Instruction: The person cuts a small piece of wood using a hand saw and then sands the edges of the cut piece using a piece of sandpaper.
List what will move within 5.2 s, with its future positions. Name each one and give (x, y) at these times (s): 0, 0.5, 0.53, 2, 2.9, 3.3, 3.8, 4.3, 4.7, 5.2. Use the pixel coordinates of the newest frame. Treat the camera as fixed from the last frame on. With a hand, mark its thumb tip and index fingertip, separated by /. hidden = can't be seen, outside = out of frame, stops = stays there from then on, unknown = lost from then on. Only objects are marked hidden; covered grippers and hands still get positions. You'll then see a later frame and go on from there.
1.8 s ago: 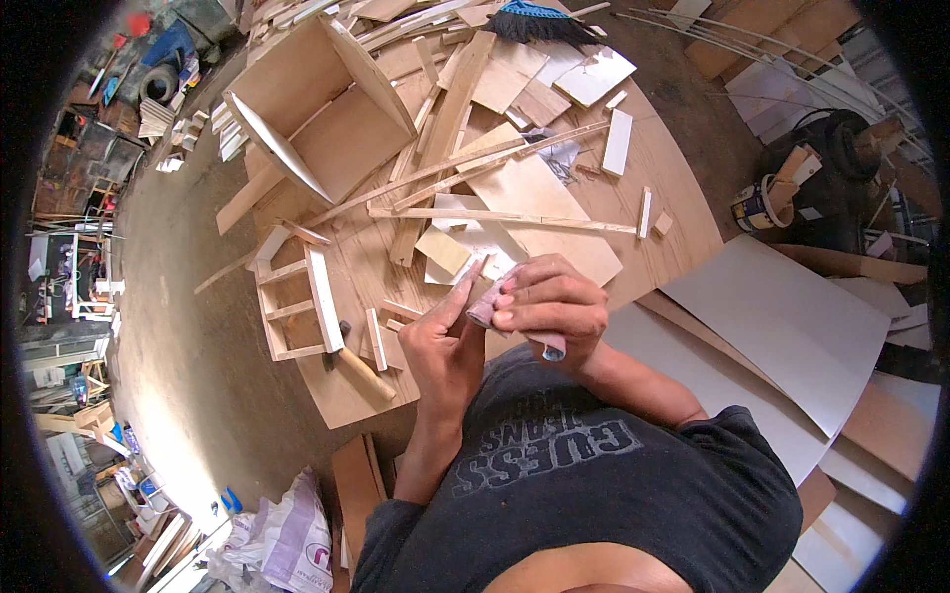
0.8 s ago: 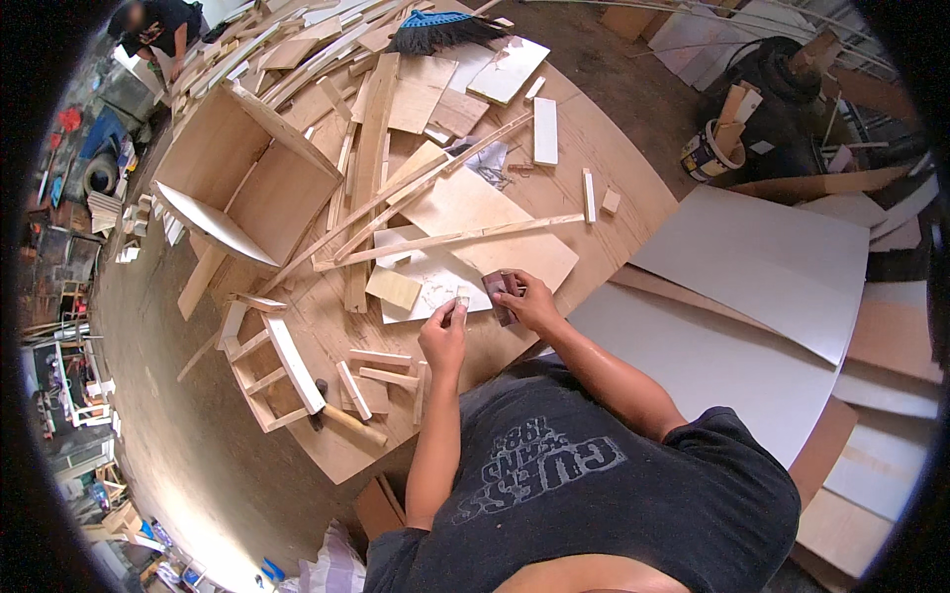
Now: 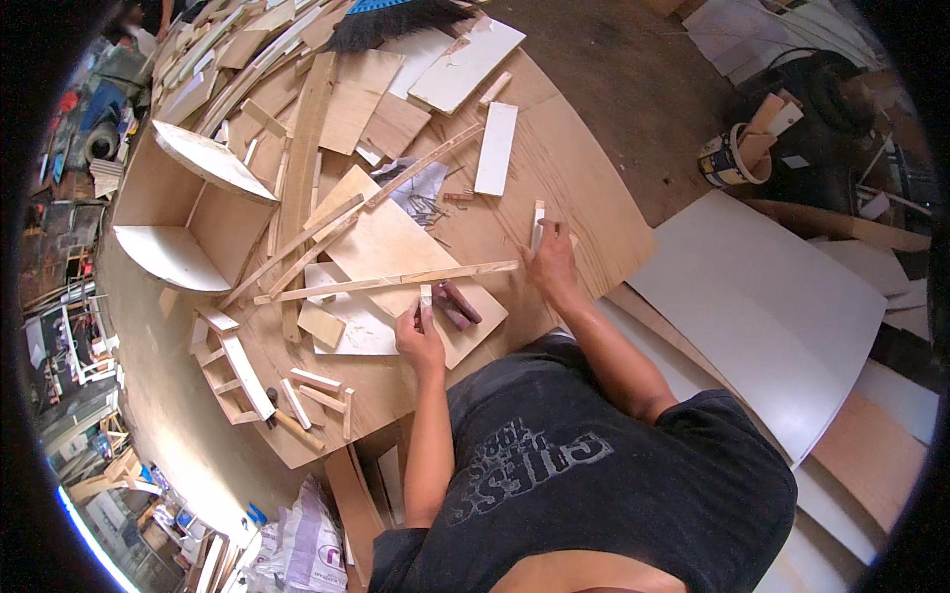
folded pink sandpaper: (456, 305) (456, 305) (456, 305) (307, 457) (292, 473) (306, 461) (314, 467) (323, 474) (324, 489) (326, 482)
small notched wood piece: (425, 301) (416, 313) (417, 316) (306, 442) (297, 454) (299, 452) (312, 449) (312, 459) (314, 469) (317, 466)
short wood strip with white edge: (537, 225) (476, 259) (462, 273) hidden hidden hidden hidden (286, 480) stops
left hand: (426, 308)/(417, 300) (425, 320)/(413, 306) (425, 322)/(415, 308) (303, 457)/(308, 427) (301, 465)/(295, 443) (297, 462)/(294, 442) (313, 462)/(311, 441) (311, 471)/(309, 452) (311, 477)/(307, 460) (315, 476)/(310, 460)
right hand: (526, 247)/(540, 221) (487, 276)/(494, 242) (477, 289)/(483, 255) (319, 445)/(303, 432) (304, 455)/(292, 450) (318, 445)/(307, 441) (323, 447)/(313, 447) (328, 461)/(326, 450) (328, 471)/(323, 464) (330, 470)/(332, 453)

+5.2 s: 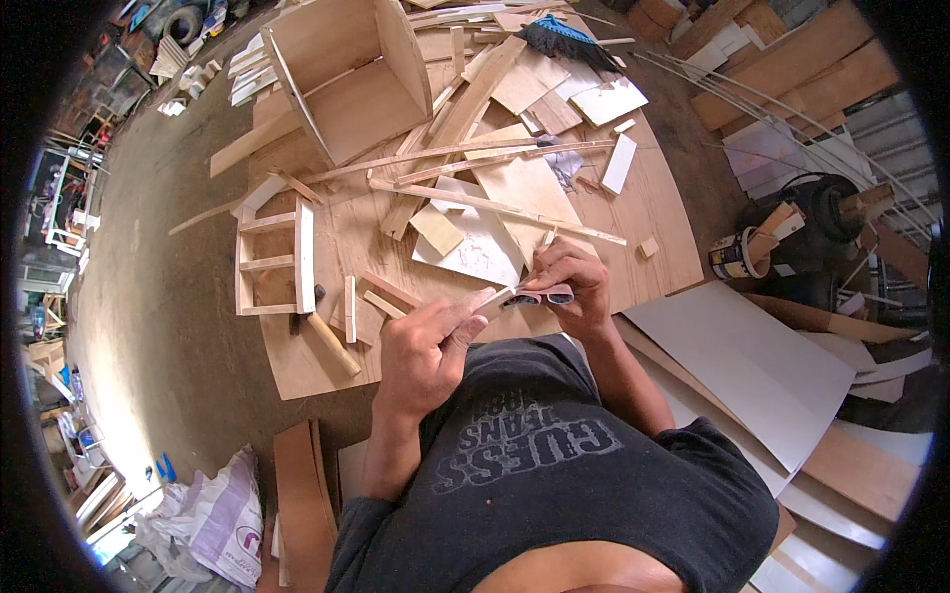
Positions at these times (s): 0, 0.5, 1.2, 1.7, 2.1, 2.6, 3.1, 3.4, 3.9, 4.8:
folded pink sandpaper: (540, 296) (536, 308) (547, 300) (556, 327) (564, 311) (565, 322) (568, 309) (567, 313) (551, 320) (557, 312)
small notched wood piece: (494, 301) (494, 304) (499, 303) (512, 313) (519, 307) (523, 306) (512, 311) (518, 310) (509, 307) (502, 310)
left hand: (481, 316)/(483, 294) (480, 321)/(482, 296) (488, 320)/(490, 298) (498, 332)/(507, 299) (502, 327)/(514, 290) (510, 324)/(519, 292) (495, 332)/(505, 298) (501, 331)/(509, 297) (498, 327)/(503, 293) (483, 331)/(488, 302)
right hand: (530, 297)/(527, 285) (518, 317)/(524, 301) (534, 304)/(534, 291) (542, 337)/(540, 319) (548, 321)/(550, 306) (550, 325)/(558, 316) (552, 313)/(550, 301) (547, 322)/(550, 306) (539, 327)/(534, 308) (544, 320)/(540, 303)

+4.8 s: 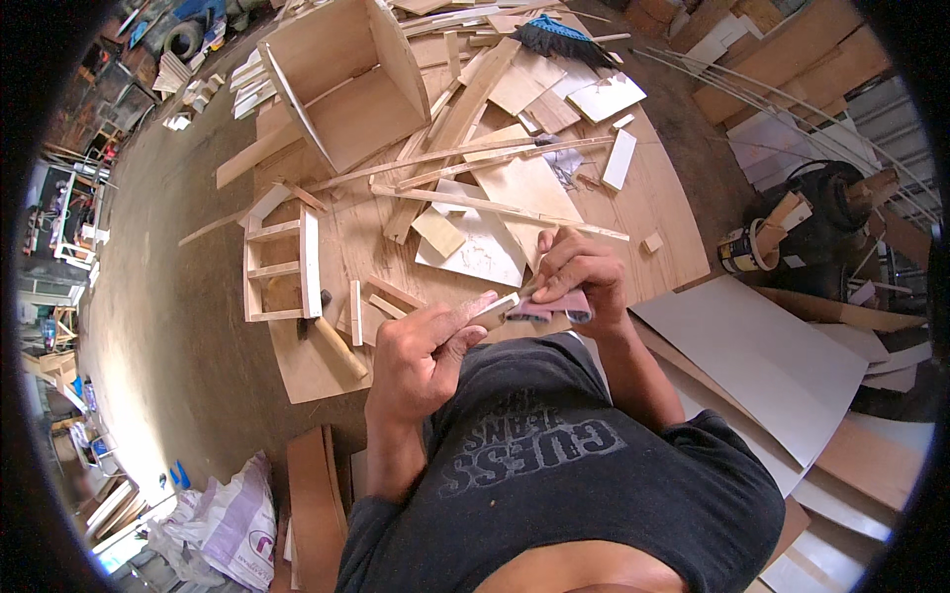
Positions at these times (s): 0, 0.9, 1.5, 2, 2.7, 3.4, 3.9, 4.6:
folded pink sandpaper: (549, 308) (563, 270) (539, 281) (571, 243) (592, 226) (529, 239) (440, 269) (433, 295)
small notched wood piece: (496, 308) (460, 308) (492, 310) (515, 276) (558, 257) (489, 270) (408, 292) (417, 313)
left hand: (477, 330)/(481, 300) (439, 303)/(471, 287) (492, 302)/(503, 315) (506, 275)/(520, 279) (561, 250)/(558, 257) (478, 263)/(486, 267) (396, 286)/(409, 276) (399, 305)/(416, 304)
right hand: (535, 316)/(532, 299) (541, 283)/(546, 248) (520, 291)/(516, 255) (546, 254)/(542, 231) (579, 234)/(571, 211) (512, 249)/(504, 224) (427, 277)/(419, 248) (419, 296)/(411, 275)

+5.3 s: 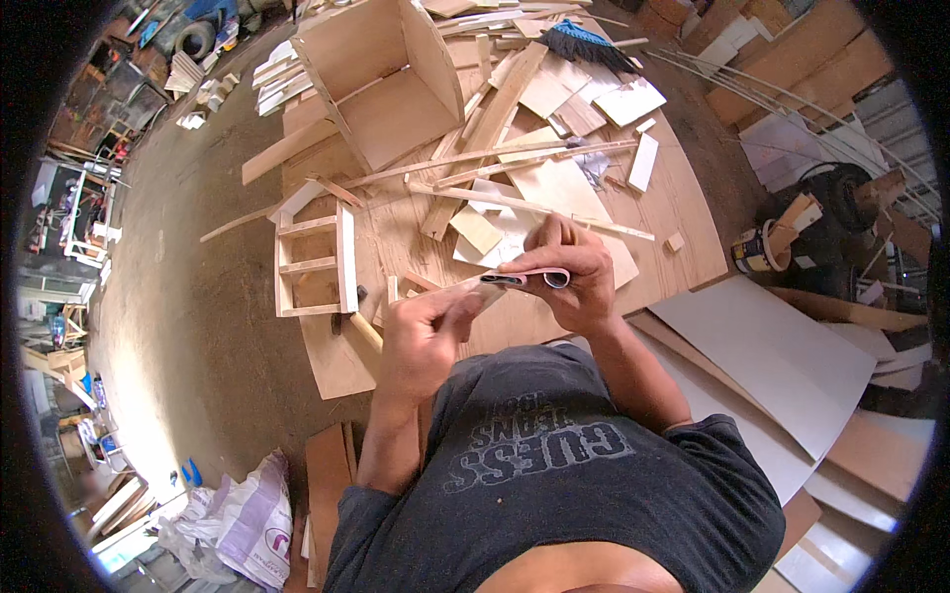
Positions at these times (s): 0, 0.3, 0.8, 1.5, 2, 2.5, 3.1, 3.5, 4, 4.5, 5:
folded pink sandpaper: (525, 277) (531, 272) (543, 254) (580, 233) (540, 237) (562, 210) (594, 270) (616, 270) (617, 263) stops
small notched wood piece: (482, 296) (496, 295) (484, 285) (504, 270) (503, 267) (505, 243) (541, 269) (564, 259) (565, 251) stops
left hand: (479, 294)/(481, 288) (495, 294)/(494, 283) (483, 288)/(484, 276) (493, 264)/(513, 267) (501, 261)/(501, 280) (503, 252)/(501, 255) (543, 280)/(539, 269) (565, 273)/(563, 257) (565, 268)/(562, 252) stops
right hand: (504, 289)/(503, 268) (508, 283)/(508, 258) (526, 261)/(525, 241) (553, 243)/(553, 209) (522, 257)/(511, 223) (533, 226)/(532, 193) (577, 269)/(574, 251) (599, 271)/(597, 253) (602, 259)/(600, 242) stops

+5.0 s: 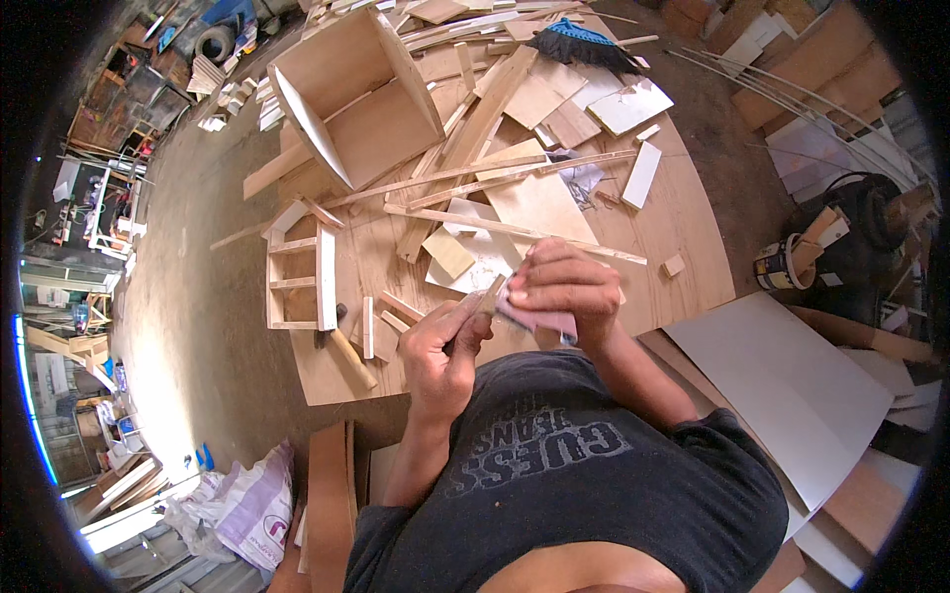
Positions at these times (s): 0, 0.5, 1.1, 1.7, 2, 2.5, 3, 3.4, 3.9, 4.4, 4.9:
folded pink sandpaper: (536, 319) (544, 325) (549, 339) (548, 323) (546, 316) (533, 321) (566, 291) (525, 328) (526, 309) (530, 288) (529, 295)
small notched wood piece: (490, 296) (495, 295) (512, 285) (505, 287) (498, 291) (494, 284) (487, 284) (495, 286) (490, 281) stops
right hand: (517, 319)/(512, 298) (523, 322)/(517, 302) (527, 326)/(529, 307) (528, 329)/(524, 306) (522, 321)/(519, 300) (518, 315)/(513, 299) (541, 280)/(544, 258) (513, 312)/(509, 289) (513, 295)/(510, 273) (511, 295)/(510, 273) (513, 301)/(508, 282)

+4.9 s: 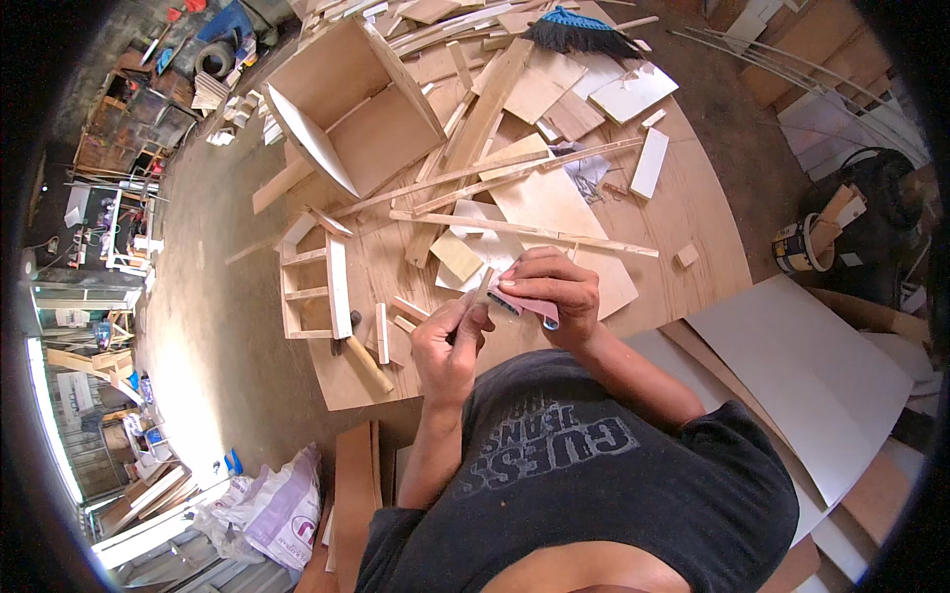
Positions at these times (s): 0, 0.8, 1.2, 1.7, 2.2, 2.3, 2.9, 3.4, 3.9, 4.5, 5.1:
folded pink sandpaper: (524, 304) (491, 357) (466, 344) (404, 372) (391, 390) (414, 373) (484, 358) (541, 337) (621, 282) (615, 223) (573, 277)
small notched wood piece: (481, 291) (465, 315) (431, 330) (386, 351) (385, 356) (384, 360) (439, 336) (495, 320) (565, 293) (578, 295) (526, 306)
left hand: (478, 309)/(486, 292) (463, 332)/(471, 323) (426, 345)/(437, 329) (380, 364)/(392, 349) (375, 372)/(391, 368) (373, 372)/(389, 369) (432, 347)/(445, 338) (492, 338)/(503, 327) (558, 307)/(566, 317) (571, 307)/(572, 328) (532, 312)/(533, 312)
right hand: (508, 311)/(501, 292) (484, 360)/(472, 342) (453, 343)/(442, 329) (394, 370)/(383, 355) (389, 380)/(377, 366) (411, 365)/(397, 355) (471, 351)/(464, 331) (528, 338)/(518, 318) (599, 279)/(594, 261) (597, 237)/(592, 223) (568, 283)/(567, 269)

